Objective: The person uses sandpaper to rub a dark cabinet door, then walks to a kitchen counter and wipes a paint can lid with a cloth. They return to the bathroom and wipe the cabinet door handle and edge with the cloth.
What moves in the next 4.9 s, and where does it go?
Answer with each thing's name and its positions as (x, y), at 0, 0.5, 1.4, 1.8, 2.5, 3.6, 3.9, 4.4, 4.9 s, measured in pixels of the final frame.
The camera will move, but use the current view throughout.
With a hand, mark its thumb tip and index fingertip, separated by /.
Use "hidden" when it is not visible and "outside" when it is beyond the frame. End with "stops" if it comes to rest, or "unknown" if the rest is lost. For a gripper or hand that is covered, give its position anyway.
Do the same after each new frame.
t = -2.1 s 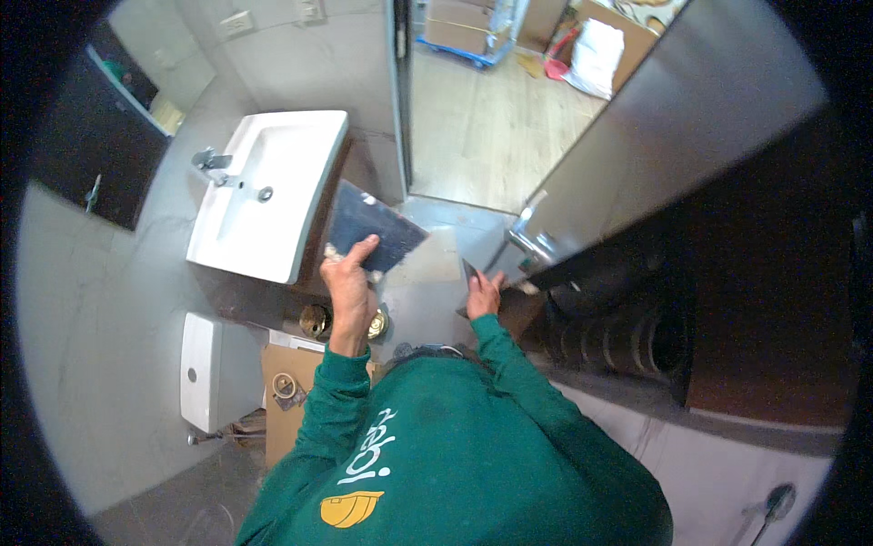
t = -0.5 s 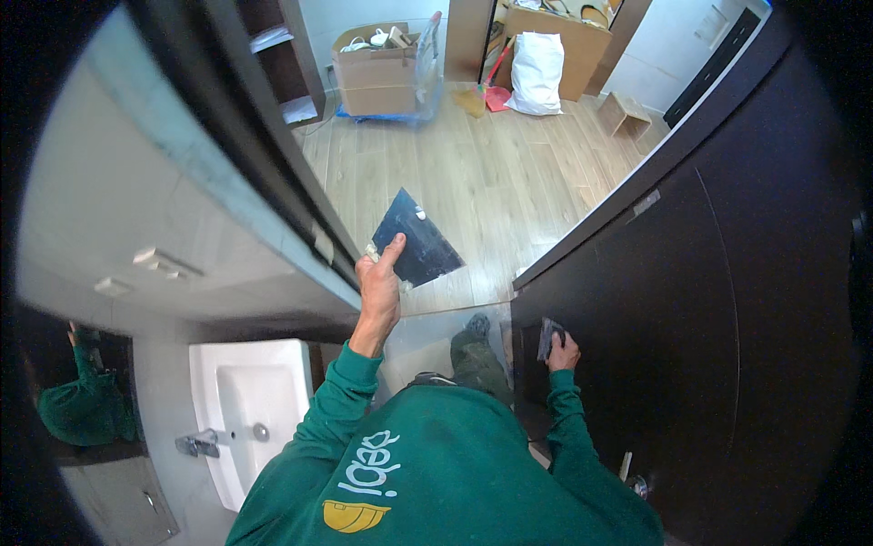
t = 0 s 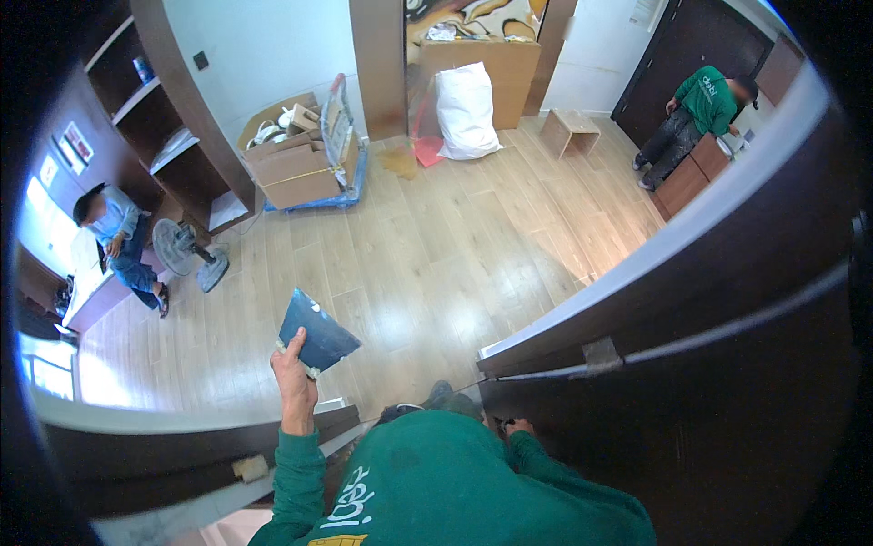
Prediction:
blue metal scraper: (318, 334) (386, 199) (572, 106) (641, 116) (725, 156) (773, 221) (784, 255) (795, 273) (791, 265)
gray metal scraper: (502, 426) (489, 364) (596, 224) (661, 165) (722, 172) (778, 231) (784, 267) (791, 287) (795, 278)
left hand: (301, 331)/(303, 323) (377, 188)/(380, 189) (565, 95)/(568, 101) (639, 112)/(639, 114) (723, 155)/(723, 157) (775, 218)/(774, 221) (785, 250)/(784, 252) (794, 276)/(793, 275) (792, 263)/(789, 263)
right hand: (505, 427)/(511, 425) (485, 370)/(492, 373) (598, 225)/(598, 231) (668, 166)/(666, 170) (726, 174)/(728, 178) (779, 230)/(779, 233) (784, 266)/(785, 268) (794, 290)/(793, 291) (799, 280)/(797, 280)

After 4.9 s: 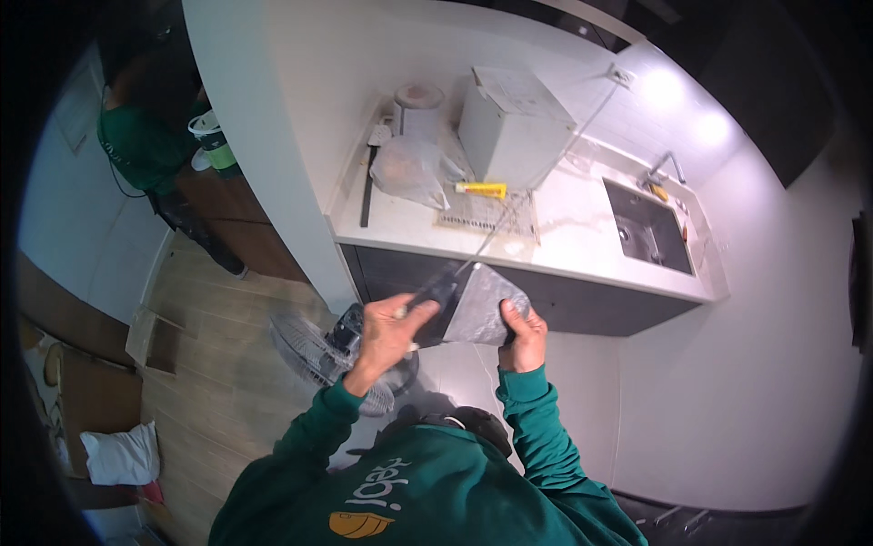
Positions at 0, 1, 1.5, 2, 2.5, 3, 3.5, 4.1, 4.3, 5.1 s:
blue metal scraper: (434, 306) (388, 132) (385, 125) (380, 108) (377, 102) (379, 112) (380, 131) (388, 164) (381, 174) (255, 529)
gray metal scraper: (486, 307) (453, 137) (454, 136) (445, 129) (437, 119) (437, 113) (434, 164) (426, 177) (416, 180) (271, 481)
left hand: (428, 303)/(421, 308) (392, 108)/(390, 115) (386, 101)/(371, 110) (379, 96)/(382, 104) (375, 86)/(369, 95) (376, 97)/(379, 103) (379, 106)/(362, 121) (368, 170)/(371, 169) (368, 189)/(367, 186) (271, 532)/(257, 527)
right hand: (507, 301)/(503, 290) (458, 132)/(458, 135) (455, 132)/(456, 133) (450, 132)/(447, 133) (436, 130)/(434, 115) (436, 124)/(430, 118) (445, 161)/(444, 159) (431, 178)/(428, 176) (420, 181)/(415, 177) (268, 468)/(259, 456)

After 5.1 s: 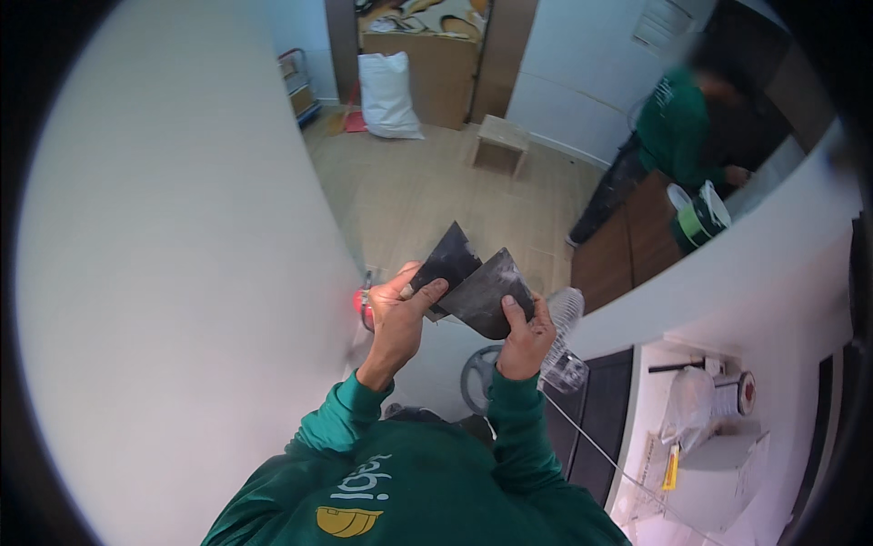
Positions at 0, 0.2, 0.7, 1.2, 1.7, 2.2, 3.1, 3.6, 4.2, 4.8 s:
blue metal scraper: (445, 265) (383, 243) (368, 163) (363, 109) (327, 72) (281, 69) (217, 73) (170, 96) (144, 115) (108, 146)
gray metal scraper: (490, 295) (435, 251) (419, 142) (368, 106) (327, 72) (281, 69) (218, 74) (167, 101) (144, 117) (106, 149)
left hand: (443, 283)/(445, 267) (392, 263)/(392, 246) (352, 165)/(356, 165) (362, 121)/(362, 125) (270, 104)/(275, 108) (277, 177)/(282, 182) (181, 137)/(183, 139) (207, 153)/(210, 155) (130, 171)/(131, 173) (147, 172)/(148, 171)
right hand: (509, 297)/(515, 288) (453, 250)/(458, 241) (435, 138)/(435, 137) (372, 116)/(376, 113) (336, 75)/(337, 73) (288, 71)/(287, 70) (224, 73)/(223, 73) (174, 95)/(173, 96) (149, 114)/(148, 114) (110, 145)/(110, 145)

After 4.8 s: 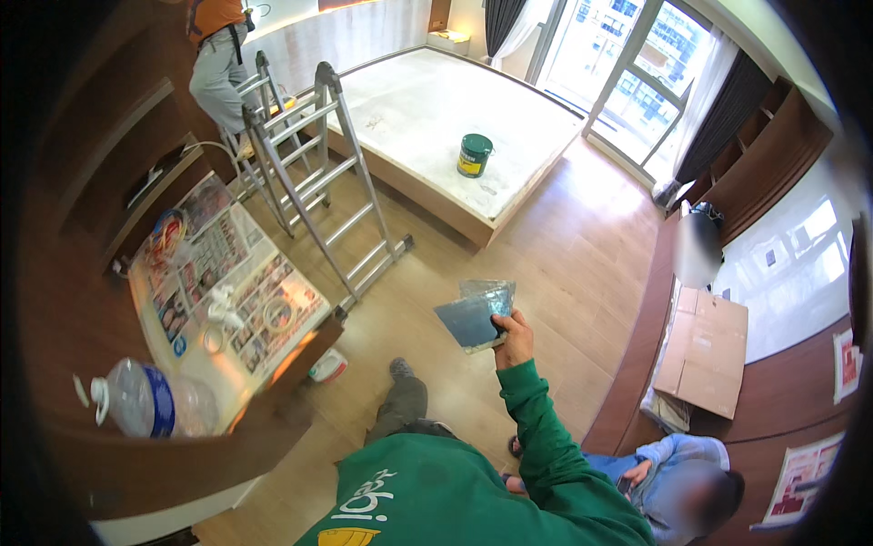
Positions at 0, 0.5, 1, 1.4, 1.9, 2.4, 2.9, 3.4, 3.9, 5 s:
blue metal scraper: (473, 321) (490, 189) (477, 162) (475, 149) (475, 149) hidden hidden hidden hidden hidden
gray metal scraper: (488, 289) (498, 178) (481, 157) hidden hidden hidden hidden hidden hidden hidden
left hand: (342, 479)/(347, 482) (362, 322)/(366, 330) (420, 364)/(419, 373) (467, 341)/(469, 349) (523, 361)/(532, 355) (517, 408)/(519, 408) (486, 454)/(492, 459) outside outside unknown
right hand: (497, 316)/(500, 312) (504, 192)/(505, 191) (485, 162)/(486, 163) (484, 179)/(483, 183) (445, 197)/(444, 199) (412, 271)/(411, 273) (324, 400)/(327, 396) (265, 511)/(266, 507) (236, 512)/(241, 513) (195, 531)/(199, 529)

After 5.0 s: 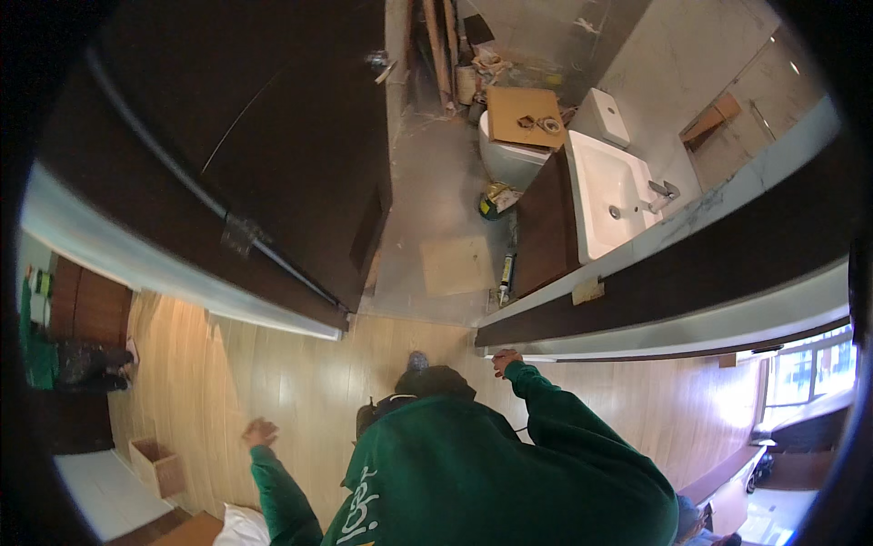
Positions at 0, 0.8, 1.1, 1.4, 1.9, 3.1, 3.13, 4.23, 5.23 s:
left hand: (257, 420)/(263, 420) (310, 354)/(313, 358) (338, 394)/(338, 398) (368, 435)/(377, 438) (437, 474)/(442, 471) (419, 515)/(423, 509) (412, 518)/(417, 511) (334, 333)/(334, 341) (387, 204)/(385, 210)
right hand: (490, 358)/(490, 358) (487, 334)/(489, 335) (480, 294)/(482, 296) (458, 270)/(461, 273) (389, 295)/(393, 296) (435, 345)/(441, 342) (435, 347)/(442, 346) (488, 314)/(491, 316) (520, 242)/(519, 243)

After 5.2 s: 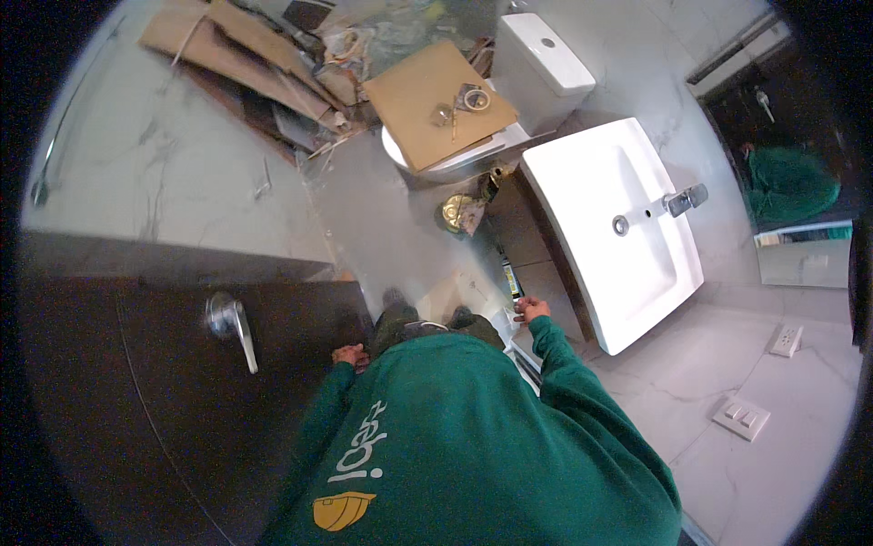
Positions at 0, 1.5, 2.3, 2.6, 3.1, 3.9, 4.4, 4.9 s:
left hand: (361, 344)/(364, 350) (394, 192)/(392, 189) (448, 199)/(444, 199) (456, 196)/(451, 198) (479, 174)/(476, 172) (497, 167)/(497, 164) (485, 175)/(483, 175) (467, 216)/(462, 216)
right hand: (517, 303)/(517, 301) (375, 318)/(376, 319) (381, 184)/(386, 187) (385, 180)/(387, 185) (386, 183)/(389, 187) (384, 180)/(386, 184) stops

